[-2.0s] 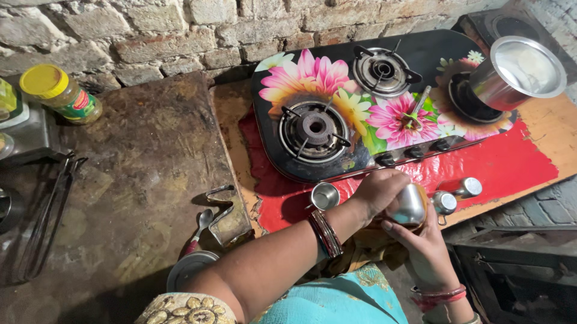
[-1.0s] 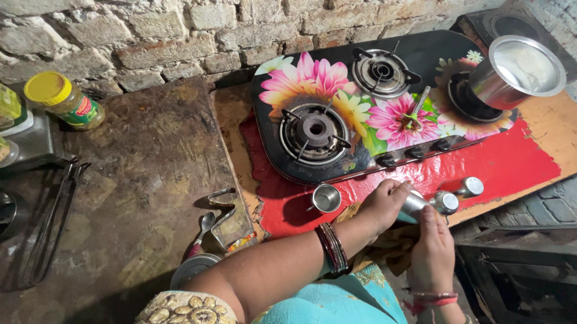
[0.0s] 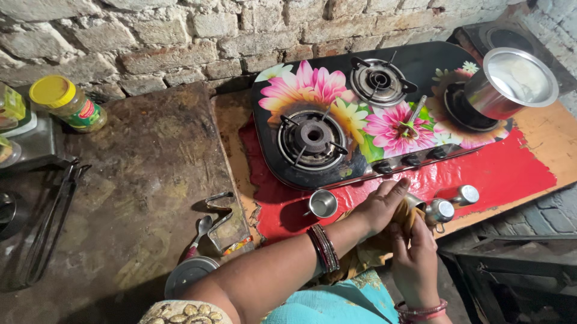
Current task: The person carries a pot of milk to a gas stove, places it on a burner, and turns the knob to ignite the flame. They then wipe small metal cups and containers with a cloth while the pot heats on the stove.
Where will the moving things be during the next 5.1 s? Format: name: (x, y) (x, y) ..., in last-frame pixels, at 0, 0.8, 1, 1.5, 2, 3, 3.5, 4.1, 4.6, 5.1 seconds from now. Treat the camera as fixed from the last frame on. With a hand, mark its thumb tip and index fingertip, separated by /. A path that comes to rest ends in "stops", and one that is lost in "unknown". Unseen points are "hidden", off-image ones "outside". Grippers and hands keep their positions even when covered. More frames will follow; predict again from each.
small steel cup with handle: (410, 202) (405, 201) (399, 199) (383, 202) (369, 204) (351, 198) (352, 203) stops
mustard-brown cloth: (380, 241) (379, 244) (377, 246) (376, 245) (368, 247) (389, 240) (365, 250) (368, 234) (346, 234) (372, 252)
left hand: (406, 182)/(402, 185) (414, 203)/(402, 189) (405, 202)/(395, 190) (380, 190)/(363, 197) (362, 198)/(369, 208) (364, 214)/(343, 206) (357, 209)/(361, 217) (381, 228)/(379, 225) (411, 243)/(406, 219) (424, 245)/(416, 208)
right hand: (397, 228)/(401, 212) (400, 234)/(414, 209) (399, 237)/(400, 215) (389, 234)/(398, 222) (369, 223)/(372, 214) (352, 220)/(353, 207) (358, 224)/(359, 214) (375, 239)/(392, 217) (394, 232)/(403, 214) (402, 238)/(415, 213)

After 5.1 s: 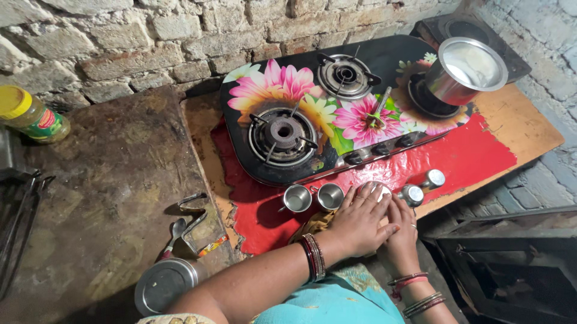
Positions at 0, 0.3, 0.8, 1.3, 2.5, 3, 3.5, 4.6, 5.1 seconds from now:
left hand: (395, 227)/(387, 193) (400, 223)/(392, 187) (435, 188)/(420, 151) (461, 170)/(430, 142) (447, 159)/(422, 138) (436, 136)/(414, 141) (431, 130)/(428, 143) stops
right hand: (376, 223)/(387, 198) (380, 215)/(395, 190) (411, 191)/(422, 157) (430, 171)/(433, 147) (423, 156)/(421, 140) (422, 149)/(418, 144) (420, 146)/(417, 144) (414, 146)/(416, 147) (414, 147)/(415, 148)

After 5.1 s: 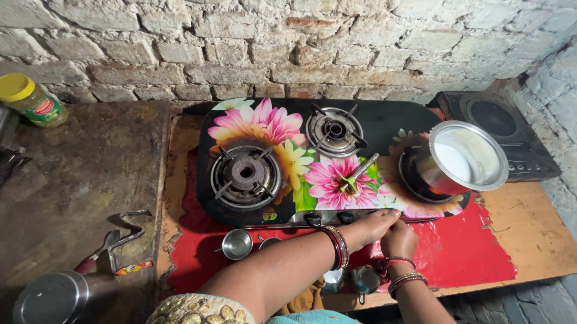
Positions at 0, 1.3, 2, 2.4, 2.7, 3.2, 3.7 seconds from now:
left hand: (399, 210)/(402, 223) (398, 222)/(381, 221) (386, 227)/(385, 225) (382, 236)/(389, 207) (377, 237)/(394, 207) (374, 252)/(396, 220) (368, 273)/(387, 239)
right hand: (384, 221)/(387, 222) (382, 224)/(385, 216) (384, 228)/(383, 212) (382, 230)/(397, 206) (381, 234)/(402, 208) (382, 245)/(407, 223) (367, 264)/(394, 241)

